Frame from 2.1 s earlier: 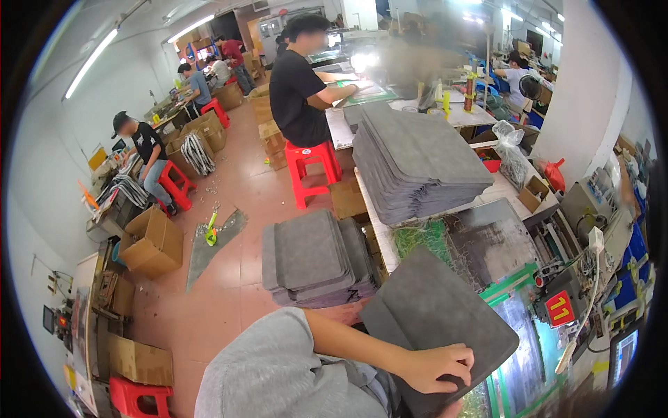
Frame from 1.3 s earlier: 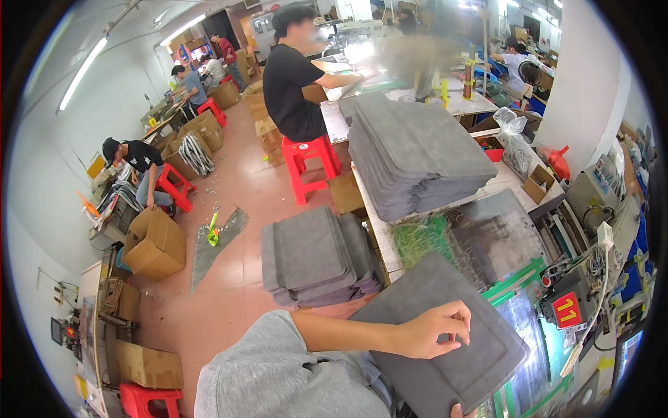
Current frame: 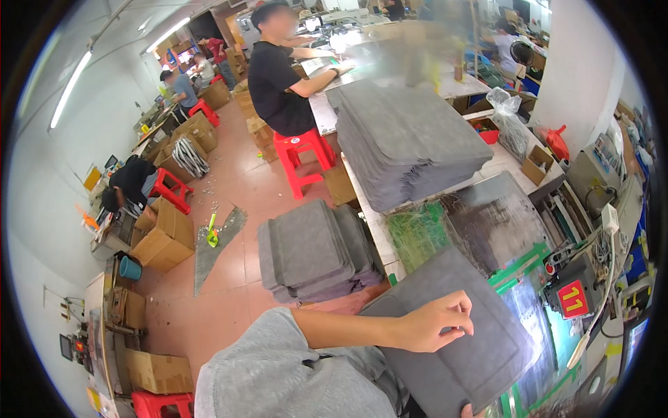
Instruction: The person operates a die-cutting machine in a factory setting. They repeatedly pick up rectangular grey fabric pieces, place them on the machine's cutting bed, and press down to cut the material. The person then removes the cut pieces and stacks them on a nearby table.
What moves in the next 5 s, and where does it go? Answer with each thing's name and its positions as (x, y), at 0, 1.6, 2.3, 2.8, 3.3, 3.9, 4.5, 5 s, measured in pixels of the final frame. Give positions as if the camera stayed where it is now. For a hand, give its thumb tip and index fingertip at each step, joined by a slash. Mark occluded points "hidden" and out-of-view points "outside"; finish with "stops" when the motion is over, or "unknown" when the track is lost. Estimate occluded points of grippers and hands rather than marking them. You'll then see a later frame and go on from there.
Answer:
large grey fabric panel: (451, 334) (513, 352) (518, 352) (520, 352) (517, 352) (513, 353) (518, 355) (512, 336)
small grey fabric pocket piece: hidden outside hidden hidden hidden hidden hidden (516, 402)
left hand: (459, 334)/(467, 333) (498, 310)/(506, 290) (504, 312)/(511, 291) (508, 311)/(516, 290) (508, 310)/(517, 289) (505, 316)/(516, 294) (508, 314)/(517, 294) (507, 315)/(511, 297)
right hand: (467, 397)/(478, 376) outside/(529, 413) (516, 407)/(531, 399) (500, 384)/(516, 370) (485, 384)/(501, 368) (484, 393)/(500, 378) (481, 403)/(499, 389) outside

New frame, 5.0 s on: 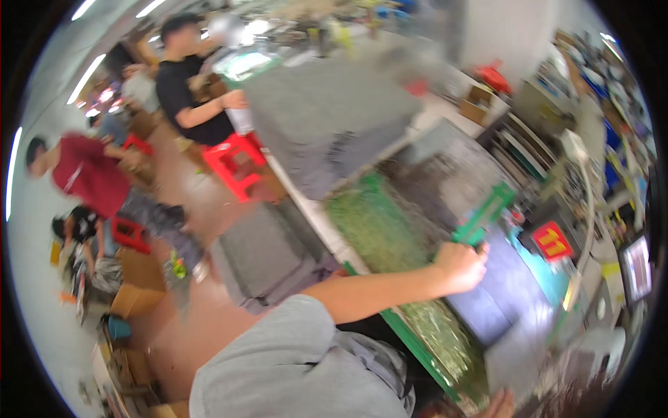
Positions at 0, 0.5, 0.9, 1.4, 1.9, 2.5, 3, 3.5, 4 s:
large grey fabric panel: (496, 287) (501, 297) (498, 300) (495, 299) (498, 304) (496, 298) (499, 300) (488, 311) (496, 304)
small grey fabric pocket piece: (520, 353) (510, 311) (511, 304) (510, 300) (516, 303) (508, 292) (512, 294) (495, 311) (531, 316)
left hand: (483, 268)/(483, 247) (477, 280)/(496, 281) (473, 273)/(495, 267) (471, 268)/(495, 264) (471, 267)/(497, 263) (491, 285)/(498, 273) (492, 286)/(500, 272) (465, 283)/(492, 271) (468, 259)/(485, 246)
right hand: (479, 396)/(497, 380) (498, 366)/(501, 346) (515, 364)/(521, 337) (519, 361)/(524, 335) (528, 348)/(532, 323) unknown

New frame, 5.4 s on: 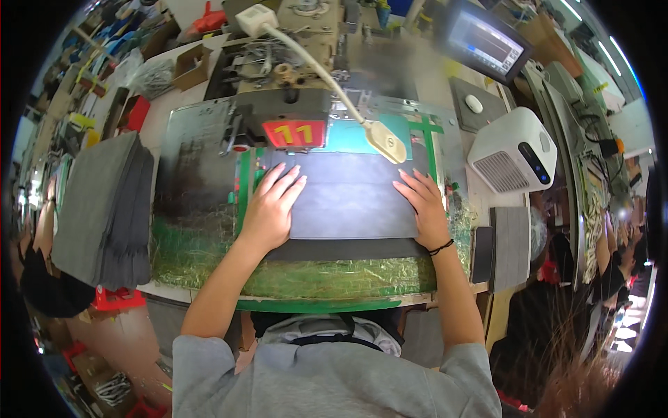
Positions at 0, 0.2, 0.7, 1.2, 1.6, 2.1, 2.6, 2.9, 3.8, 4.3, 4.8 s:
large grey fabric panel: (344, 206) (346, 202) (330, 197) (307, 204) (290, 204) (269, 205) (256, 205) (270, 203) (305, 204) (326, 204) (343, 203)
small grey fabric pocket piece: (353, 196) (354, 192) (336, 188) (312, 195) (293, 196) (271, 197) (259, 197) (272, 196) (308, 196) (332, 196) (352, 194)
left hand: (284, 201)/(304, 178) (290, 200)/(305, 177) (272, 194)/(288, 174) (246, 200)/(264, 179) (231, 200)/(248, 180) (211, 201)/(227, 179) (202, 202)/(216, 177) (211, 203)/(227, 178) (238, 203)/(262, 176) (261, 201)/(282, 176) (283, 201)/(306, 176)
right hand: (415, 202)/(396, 182) (409, 203)/(397, 181) (399, 199)/(381, 177) (374, 207)/(359, 181) (359, 205)/(342, 181) (336, 202)/(319, 181) (325, 201)/(308, 182) (338, 200)/(322, 182) (376, 200)/(361, 182) (396, 198)/(380, 182) (418, 199)/(403, 183)

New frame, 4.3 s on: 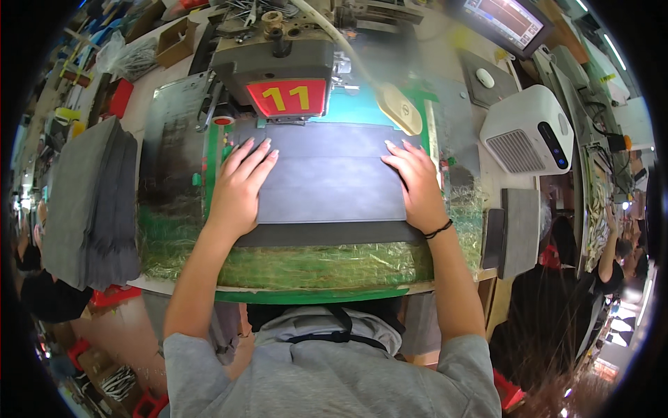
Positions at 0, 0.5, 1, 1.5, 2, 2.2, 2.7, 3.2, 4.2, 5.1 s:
large grey fabric panel: (324, 183) (342, 182) (347, 182) (339, 181) (345, 175) (343, 178) (345, 182) (334, 182) (336, 186) (306, 186)
small grey fabric pocket piece: (331, 173) (352, 172) (359, 172) (347, 173) (351, 168) (351, 170) (352, 174) (341, 173) (344, 179) (311, 177)
left hand: (251, 182)/(274, 153) (276, 180)/(301, 151) (284, 180)/(308, 150) (272, 176)/(294, 150) (290, 156)/(294, 141) (292, 156)/(291, 145) (290, 161)/(293, 150) (292, 163)/(295, 149) (291, 162)/(294, 150) (231, 122)/(251, 131)
right hand: (401, 176)/(385, 158) (425, 178)/(409, 160) (432, 177)/(415, 160) (419, 172)/(402, 158) (410, 154)/(400, 149) (407, 160)/(399, 151) (406, 171)/(403, 161) (389, 179)/(390, 163) (376, 184)/(379, 159) (341, 184)/(344, 157)

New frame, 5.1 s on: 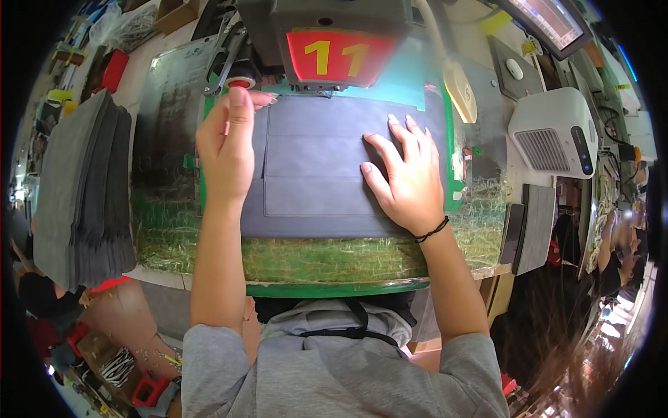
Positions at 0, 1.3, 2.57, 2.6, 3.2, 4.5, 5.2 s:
large grey fabric panel: (330, 167) (292, 168) (285, 172) (284, 172) (332, 133) stops
small grey fabric pocket piece: (336, 158) (293, 158) (287, 162) (287, 162) (339, 125) stops
left hand: (246, 88)/(268, 100) (217, 86)/(236, 100) (201, 91)/(225, 113) (200, 91)/(226, 113) (273, 110)/(270, 137) (287, 114)/(266, 141) (270, 111)/(260, 130)
right hand: (366, 166)/(371, 137) (314, 166)/(317, 133) (316, 170)/(316, 135) (316, 171)/(315, 135) (323, 210)/(318, 184) (471, 163)/(472, 152) (463, 243)/(469, 238)

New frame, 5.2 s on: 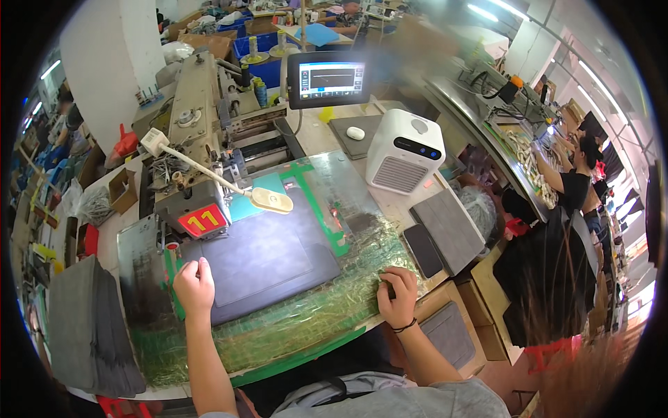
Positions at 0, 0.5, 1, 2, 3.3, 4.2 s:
large grey fabric panel: (261, 256) (257, 252) (270, 254) (376, 329) (437, 348) (437, 348)
small grey fabric pocket piece: (261, 249) (256, 244) (270, 248) (373, 320) (449, 342) hidden
left hand: (201, 258)/(200, 273) (214, 269)/(198, 281) (233, 336)/(224, 328) (337, 409)/(341, 394) (221, 368)/(216, 357) (65, 372)/(68, 372)
right hand: (383, 284)/(383, 277) (382, 281)/(381, 274) (388, 287)/(388, 280) (430, 355)/(430, 333) (411, 335)/(409, 330) (330, 383)/(312, 375)

